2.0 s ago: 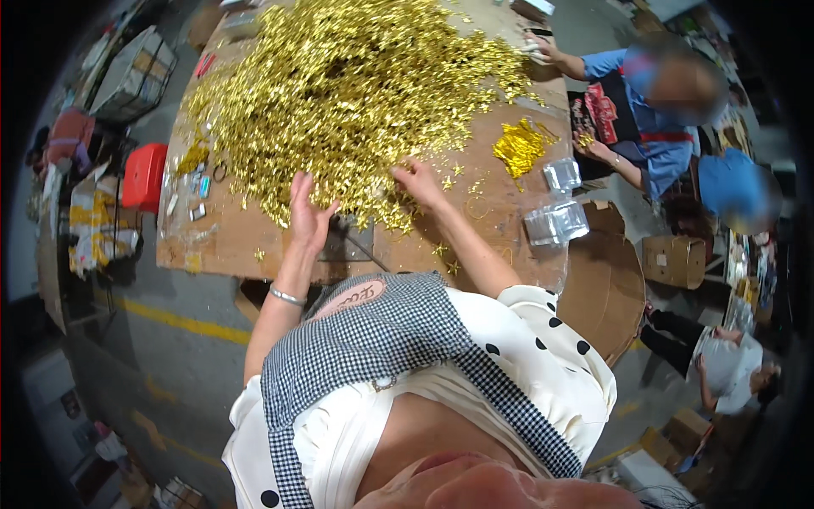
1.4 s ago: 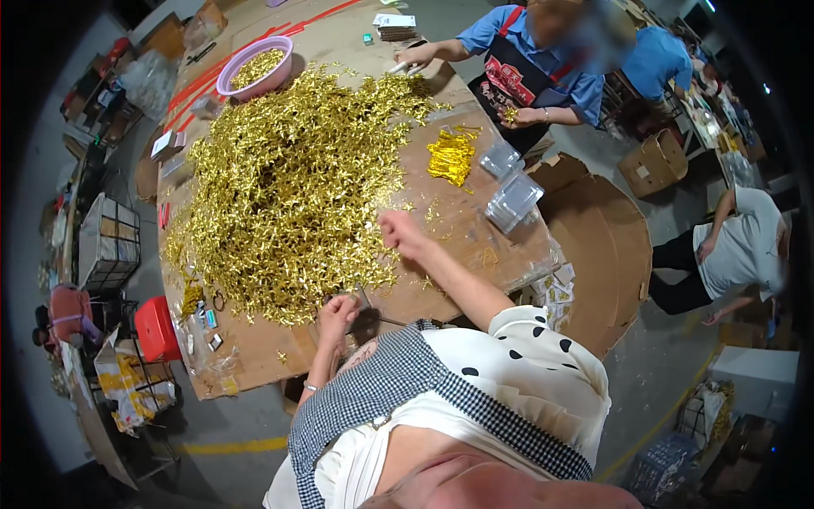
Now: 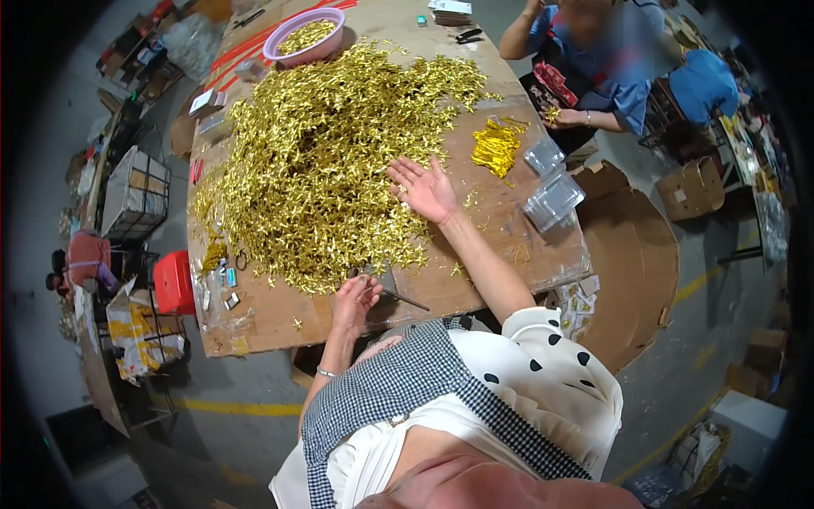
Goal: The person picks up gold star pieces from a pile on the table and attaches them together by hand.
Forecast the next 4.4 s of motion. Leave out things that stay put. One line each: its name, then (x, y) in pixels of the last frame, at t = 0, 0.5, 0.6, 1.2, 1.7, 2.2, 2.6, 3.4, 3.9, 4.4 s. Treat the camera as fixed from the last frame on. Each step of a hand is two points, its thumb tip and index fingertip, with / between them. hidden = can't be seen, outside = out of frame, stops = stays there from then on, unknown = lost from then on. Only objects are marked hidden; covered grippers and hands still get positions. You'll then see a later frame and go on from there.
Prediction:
left hand: (364, 278)/(368, 277) (377, 275)/(382, 275) (380, 273)/(385, 272) (368, 253)/(365, 245) (321, 217)/(326, 217) (299, 198)/(330, 186) (360, 162)/(347, 173) (479, 205)/(439, 155) (335, 104)/(321, 107) (290, 121)/(289, 132)
right hand: (435, 155)/(399, 158) (421, 180)/(418, 187) (425, 180)/(425, 187) (418, 176)/(416, 178) (418, 157)/(397, 166) (387, 153)/(371, 163) (356, 157)/(340, 159) (381, 84)/(371, 93) (389, 85)/(366, 88) (392, 138)/(370, 140)

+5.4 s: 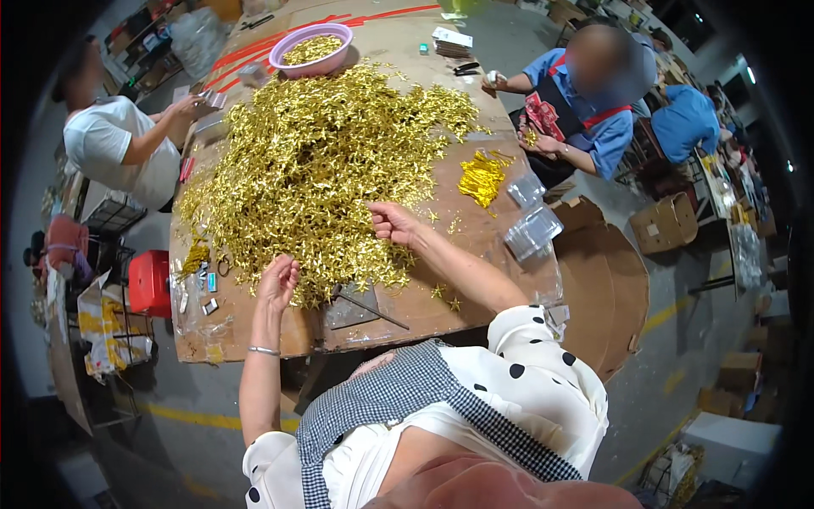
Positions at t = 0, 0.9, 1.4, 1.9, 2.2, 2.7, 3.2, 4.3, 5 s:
left hand: (289, 255)/(286, 258) (324, 269)/(325, 273) (349, 353)/(352, 354) (351, 355)/(353, 355) (347, 355)/(349, 356) (344, 353)/(347, 354) (344, 350)/(346, 353) (347, 361)/(341, 369) (342, 352)/(345, 353)
right hand: (367, 203)/(380, 210) (360, 196)/(369, 215) (359, 302)/(378, 310) (353, 326)/(367, 334) (350, 333)/(362, 342) (350, 334)/(359, 343) (350, 331)/(359, 341) (538, 264)/(512, 286) (343, 316)/(358, 325)

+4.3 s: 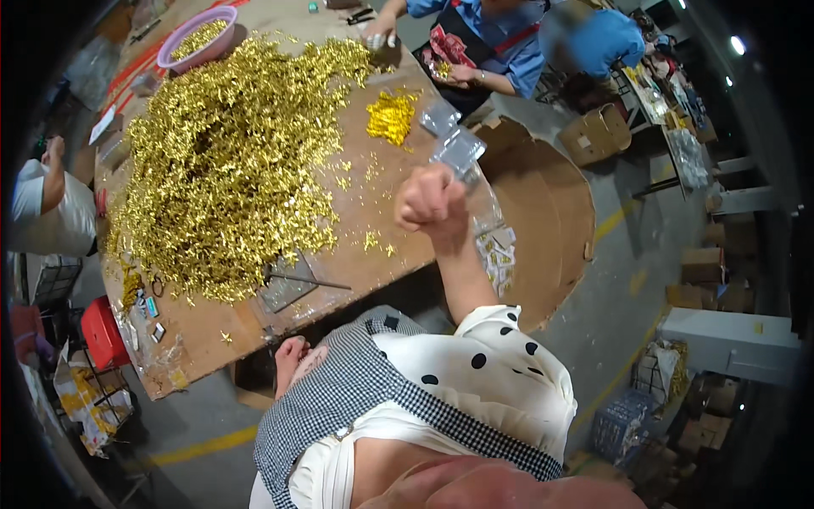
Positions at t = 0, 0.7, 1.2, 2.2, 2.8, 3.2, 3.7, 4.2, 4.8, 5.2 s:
small gold star piece: hidden hidden hidden (207, 162) (278, 113) (298, 99) (279, 142) (302, 214) (305, 233) (320, 207)
left hand: (303, 341)/(300, 351) (296, 333)/(299, 333) (295, 335)/(300, 336) (301, 355)/(305, 354) (304, 348)/(307, 349) (299, 344)/(305, 347) (292, 344)/(297, 344) (293, 336)/(298, 336) (290, 339)/(295, 341) (290, 344)/(295, 346)
right hand: (465, 182)/(443, 214) (281, 295)/(298, 300) (287, 278)/(300, 282) (202, 157)/(205, 157) (278, 103)/(278, 102) (305, 89)/(299, 89) (280, 132)/(275, 137) (301, 207)/(301, 208) (302, 225)/(300, 229) (318, 197)/(318, 202)

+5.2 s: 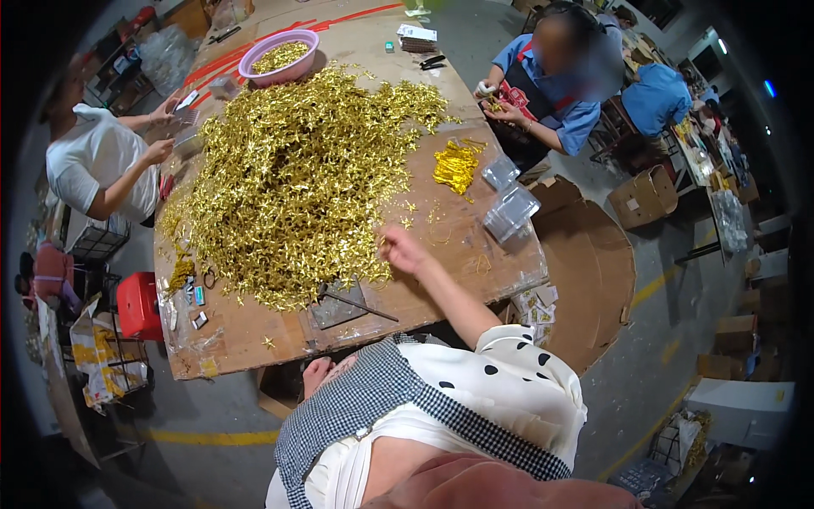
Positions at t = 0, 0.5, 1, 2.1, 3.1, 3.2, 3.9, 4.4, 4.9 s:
small gold star piece: (380, 238) (330, 237) (346, 281) (348, 277) hidden hidden hidden hidden hidden
right hand: (380, 229)/(380, 234) (329, 233)/(327, 226) (346, 269)/(349, 275) (348, 267)/(357, 281) (367, 270)/(373, 283) (366, 271)/(373, 283) (370, 272)/(368, 272) (369, 234)/(366, 230) (358, 220)/(364, 207)

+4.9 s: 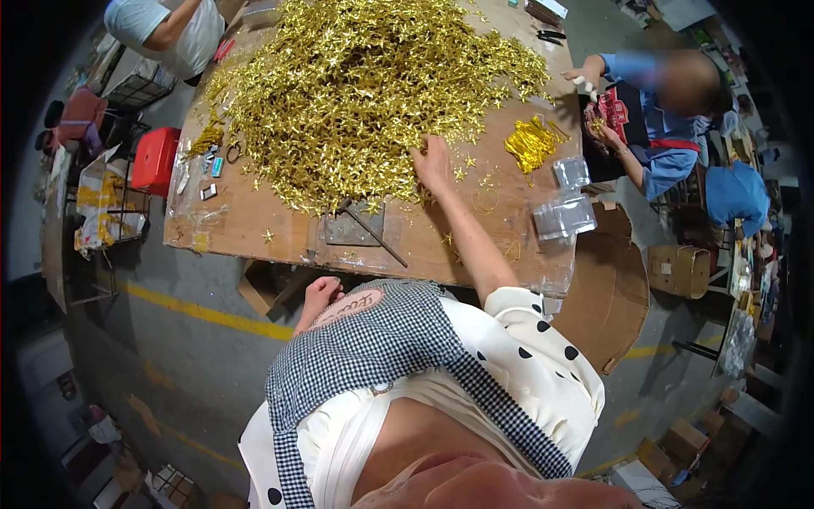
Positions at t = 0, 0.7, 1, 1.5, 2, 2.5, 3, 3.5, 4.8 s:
small gold star piece: hidden hidden (402, 141) (391, 165) (362, 197) (350, 197) (352, 200) (353, 199) (362, 201)
right hand: (413, 150)/(425, 139) (420, 145)/(418, 144) (402, 141)/(410, 143) (390, 158)/(391, 161) (372, 189)/(366, 191) (367, 188)/(356, 192) (362, 192)/(356, 195) (364, 190)/(357, 194) (360, 182)/(362, 189)

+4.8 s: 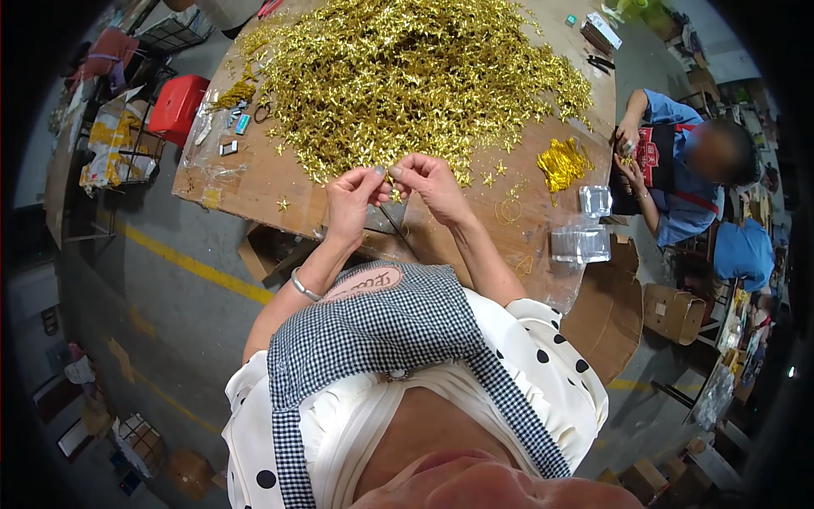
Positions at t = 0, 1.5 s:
small gold star piece: (393, 188) (433, 183)
left hand: (378, 169)/(385, 175) (387, 225)/(389, 235)
right hand: (394, 169)/(395, 177) (422, 154)/(429, 168)

